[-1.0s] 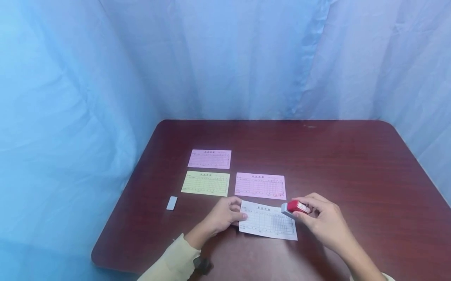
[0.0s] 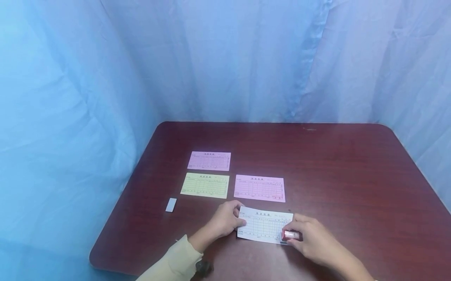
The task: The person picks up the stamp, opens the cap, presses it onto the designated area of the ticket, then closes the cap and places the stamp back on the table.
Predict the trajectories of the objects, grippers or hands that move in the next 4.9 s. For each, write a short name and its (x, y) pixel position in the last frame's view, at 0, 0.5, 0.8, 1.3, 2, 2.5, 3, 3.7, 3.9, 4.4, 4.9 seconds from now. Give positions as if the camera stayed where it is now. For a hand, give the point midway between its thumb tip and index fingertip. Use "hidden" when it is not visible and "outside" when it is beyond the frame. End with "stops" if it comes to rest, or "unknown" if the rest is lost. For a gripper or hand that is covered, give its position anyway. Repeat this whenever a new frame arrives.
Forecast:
red and grey stamp: (290, 236) (289, 236) (289, 236) (289, 236) (290, 236) (290, 236) (290, 237) (291, 234) (297, 224) (305, 214) (304, 215)
white ticket: (266, 225) (265, 225) (265, 225) (265, 225) (265, 225) (265, 225) (265, 226) (266, 226) (267, 226) (267, 219) (264, 211)
left hand: (248, 216) (248, 216) (248, 216) (248, 216) (248, 216) (249, 216) (248, 216) (249, 216) (248, 215) (247, 209) (244, 201)
right hand: (288, 236) (287, 237) (287, 237) (287, 237) (288, 237) (287, 237) (287, 237) (289, 235) (294, 223) (306, 213) (306, 212)

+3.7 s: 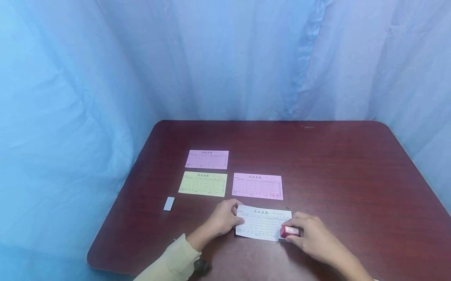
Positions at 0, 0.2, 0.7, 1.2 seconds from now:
red and grey stamp: (289, 232) (294, 221) (302, 212) (302, 213)
white ticket: (264, 224) (265, 224) (265, 217) (262, 209)
left hand: (247, 214) (246, 213) (245, 207) (242, 199)
right hand: (286, 233) (291, 221) (303, 211) (303, 210)

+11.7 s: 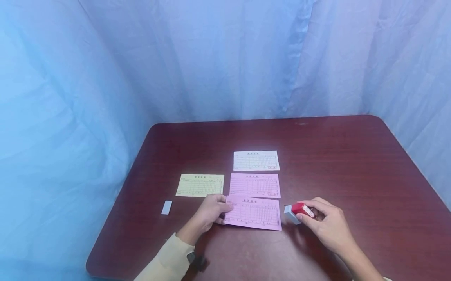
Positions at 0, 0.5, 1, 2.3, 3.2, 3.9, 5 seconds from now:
red and grey stamp: (298, 212) (295, 213) (282, 218) (276, 223) stops
right hand: (298, 209) (296, 211) (282, 218) (273, 224) stops

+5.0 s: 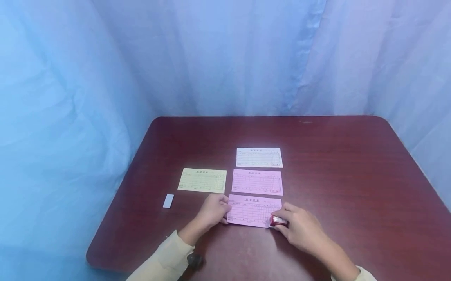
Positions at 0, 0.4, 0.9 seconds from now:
red and grey stamp: (278, 221) (292, 207) (298, 206)
pink ticket: (255, 212) (256, 212) (244, 192)
left hand: (234, 206) (234, 206) (224, 190)
right hand: (276, 219) (293, 207) (299, 205)

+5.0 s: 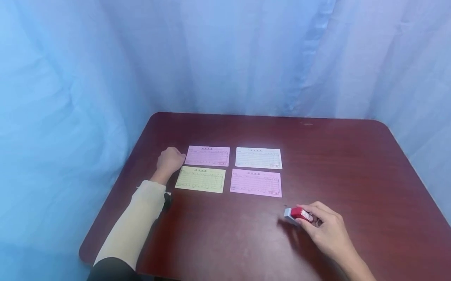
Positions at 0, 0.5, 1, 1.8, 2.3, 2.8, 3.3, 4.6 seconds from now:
yellow ticket: (201, 180) (201, 179) (201, 178) (205, 181) (202, 180) (198, 180) (199, 179) (210, 185)
left hand: (187, 156) (190, 170) (189, 173) (189, 178) (186, 176) (183, 174) (184, 173) (196, 179)

